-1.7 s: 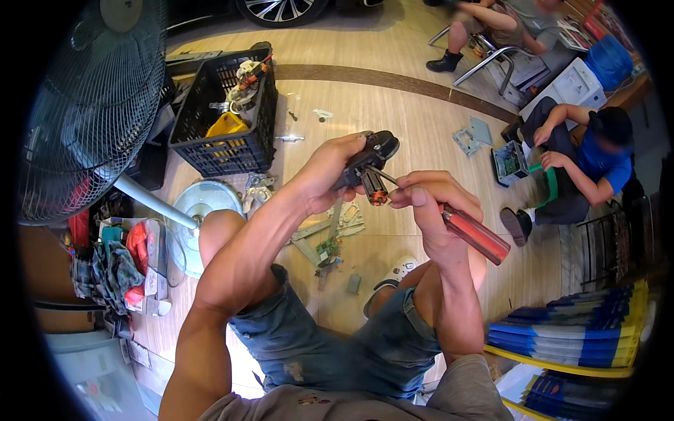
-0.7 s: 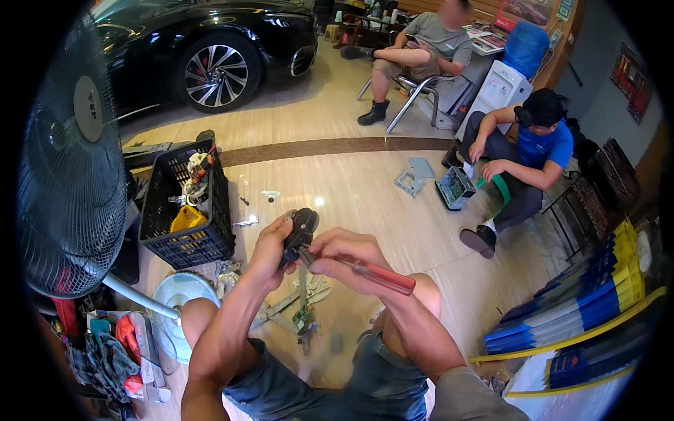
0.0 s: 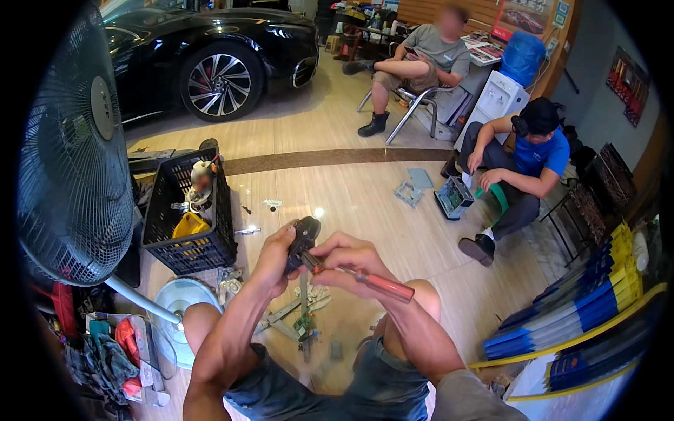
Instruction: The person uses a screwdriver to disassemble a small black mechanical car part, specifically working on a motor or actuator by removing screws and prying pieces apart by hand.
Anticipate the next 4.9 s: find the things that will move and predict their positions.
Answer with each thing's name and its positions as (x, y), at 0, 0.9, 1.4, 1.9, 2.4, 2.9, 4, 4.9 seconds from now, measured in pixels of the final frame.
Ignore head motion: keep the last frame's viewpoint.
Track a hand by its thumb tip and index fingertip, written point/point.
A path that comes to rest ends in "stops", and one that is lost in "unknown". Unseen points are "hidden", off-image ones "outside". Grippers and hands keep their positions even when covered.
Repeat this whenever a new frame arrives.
black gear motor with exposed rotor: (302, 243) (304, 234) (307, 237) (308, 235) (307, 231) (306, 234) (314, 232) (327, 230)
red-handled screwdriver: (371, 280) (371, 292) (376, 312) (370, 326) (377, 317) (379, 317) (392, 320) (405, 297)
left hand: (291, 225)/(309, 223) (312, 232)/(302, 221) (323, 269)/(293, 208) (317, 283)/(295, 200) (321, 277)/(300, 200) (320, 263)/(301, 200) (319, 318)/(300, 209) (344, 290)/(311, 203)
right hand: (315, 283)/(325, 273) (314, 286)/(320, 273) (318, 301)/(323, 286) (317, 307)/(324, 289) (317, 301)/(321, 278) (314, 304)/(327, 284) (324, 309)/(338, 289) (339, 295)/(347, 269)

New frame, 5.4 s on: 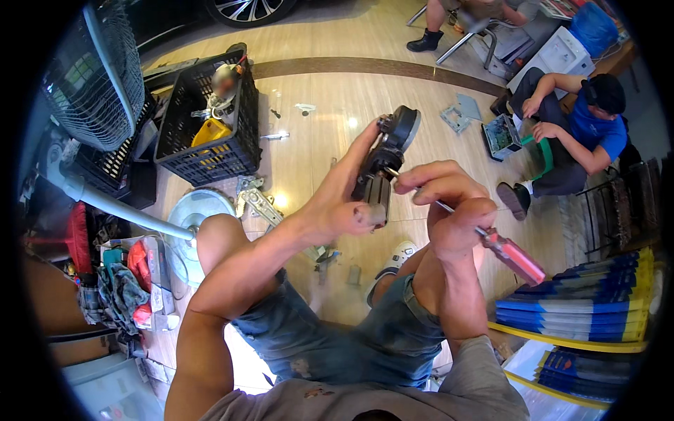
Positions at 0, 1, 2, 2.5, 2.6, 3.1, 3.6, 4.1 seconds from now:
black gear motor with exposed rotor: (385, 154) (386, 169) (402, 162) (400, 159) (403, 159) (403, 156) (410, 148) (417, 136)
red-handled screwdriver: (492, 240) (434, 143) (445, 135) (440, 135) (444, 137) (441, 133) (436, 137) (420, 137)
left hand: (381, 221)/(375, 129) (378, 258)/(376, 122) (384, 206)/(382, 172) (373, 198)/(367, 182) (374, 195)/(367, 180) (376, 186)/(372, 178) (378, 188)/(374, 178) (380, 174)/(376, 168)
right hand: (485, 206)/(416, 196) (397, 142)/(387, 156) (419, 123)/(406, 137) (396, 128)/(405, 140) (399, 127)/(408, 138) (396, 133)/(415, 139) (395, 132)/(419, 133) (397, 122)/(424, 132)

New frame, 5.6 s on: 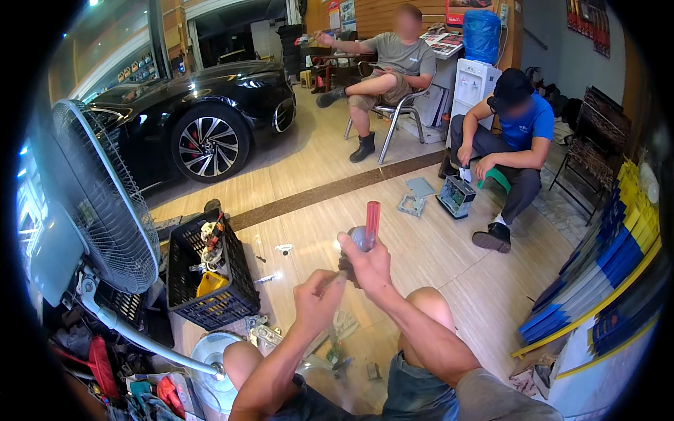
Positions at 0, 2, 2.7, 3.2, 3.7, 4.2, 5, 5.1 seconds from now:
black gear motor with exposed rotor: (352, 256) (346, 269) (344, 260) (331, 254) (318, 257) (318, 274) (304, 277) (302, 277)
red-handled screwdriver: (371, 238) (401, 234) (392, 231) (387, 239) (371, 236) (356, 253) (404, 224) (427, 229)
left hand: (338, 278)/(338, 278) (366, 314)/(332, 246) (356, 300)/(293, 234) (286, 262)/(316, 242) (283, 273)/(304, 231) (288, 258)/(315, 255) (267, 252)/(288, 267) (265, 252)/(286, 267)
right hand: (341, 237)/(351, 245) (354, 238)/(356, 230) (357, 237)/(352, 232) (358, 237)/(352, 231) (349, 239)/(338, 236) (329, 250)/(321, 257) (356, 229)/(353, 249) (383, 216)/(358, 239)

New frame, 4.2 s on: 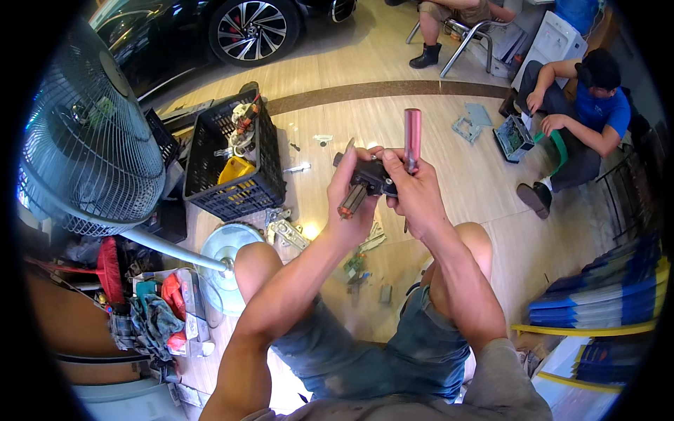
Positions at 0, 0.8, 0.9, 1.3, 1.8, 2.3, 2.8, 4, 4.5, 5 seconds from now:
black gear motor with exposed rotor: (370, 177) (350, 178) (349, 177) (358, 178) (301, 176) (280, 209) (301, 191) (294, 176) (301, 173) (304, 177)
red-handled screwdriver: (411, 162) (470, 147) (496, 163) (455, 192) (404, 225) (405, 217) (424, 218) (398, 238) (381, 268) (348, 283)
left hand: (336, 151)/(371, 153) (310, 139)/(334, 161) (307, 139)/(331, 161) (321, 140)/(344, 159) (265, 147)/(286, 160) (246, 174)/(260, 193) (276, 159)/(289, 171) (250, 155)/(276, 163) (257, 151)/(282, 161) (262, 154)/(283, 167)
right hand: (390, 151)/(377, 158) (427, 135)/(414, 157) (467, 130)/(426, 148) (398, 187)/(394, 205) (459, 154)/(459, 168) (414, 222)/(413, 208) (424, 220)/(425, 217) (320, 229)/(326, 213) (320, 246)/(319, 226) (303, 247)/(311, 230)

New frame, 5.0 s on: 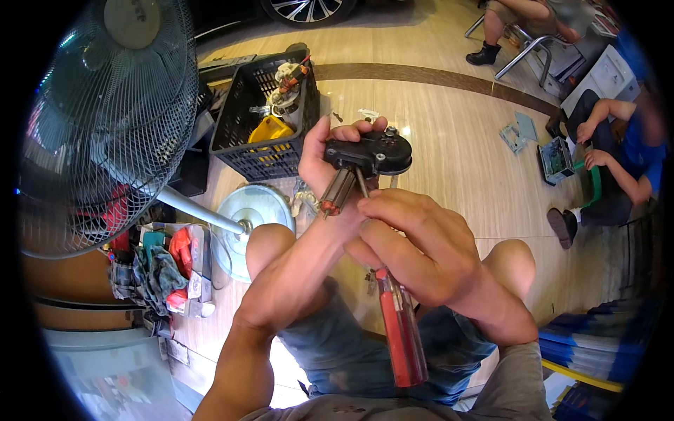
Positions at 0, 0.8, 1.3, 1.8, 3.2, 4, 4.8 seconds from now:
black gear motor with exposed rotor: (365, 156) (372, 159) (369, 162) (331, 157) (375, 145) (390, 143) (403, 146)
red-handled screwdriver: (386, 280) (398, 264) (397, 267) (324, 238) (420, 179) (451, 172) (462, 173)
left hand: (320, 119)/(344, 139) (327, 121)/(351, 142) (327, 124)/(349, 144) (321, 133)/(329, 123) (348, 139)/(382, 127) (367, 125)/(396, 132) (382, 122)/(405, 129)
right hand: (361, 241)/(380, 226) (368, 232)/(383, 213) (364, 234)/(378, 218) (353, 221)/(356, 204) (407, 171)/(401, 161) (420, 159)/(411, 146) (433, 158)/(422, 148)

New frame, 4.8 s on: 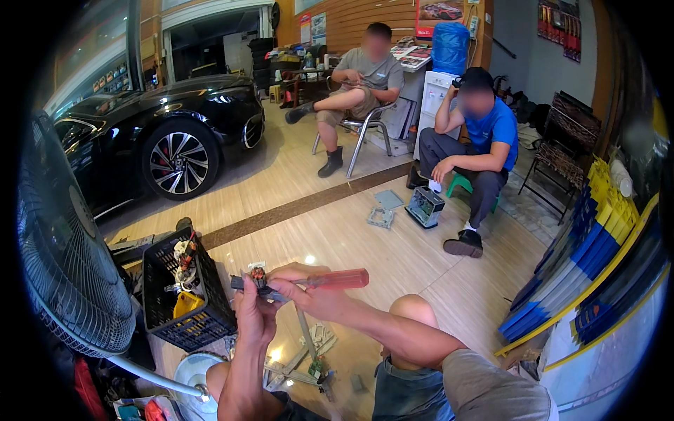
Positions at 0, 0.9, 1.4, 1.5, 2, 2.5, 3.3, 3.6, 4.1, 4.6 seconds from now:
black gear motor with exposed rotor: (260, 286) (266, 289) (261, 291) (262, 290) (263, 290) (265, 294) (265, 292) (271, 293) (265, 307) (254, 305)
red-handled screwdriver: (316, 281) (317, 278) (310, 280) (310, 281) (308, 287) (314, 286) (322, 264) (337, 264) (321, 286) (310, 284)
left hand: (242, 277)/(261, 274) (250, 274)/(269, 274) (246, 274)/(264, 276) (246, 274)/(265, 276) (250, 272)/(262, 275) (251, 273)/(267, 281) (247, 278)/(266, 278) (252, 281)/(270, 288) (234, 289)/(262, 297) (227, 287)/(249, 291)
right hand: (276, 286)/(270, 282) (276, 284)/(274, 280) (270, 285)/(268, 275) (269, 287)/(264, 268) (271, 288)/(266, 267) (272, 288)/(269, 271) (276, 273)/(274, 258) (283, 275)/(280, 260) (270, 293)/(271, 283) (260, 294)/(262, 281)

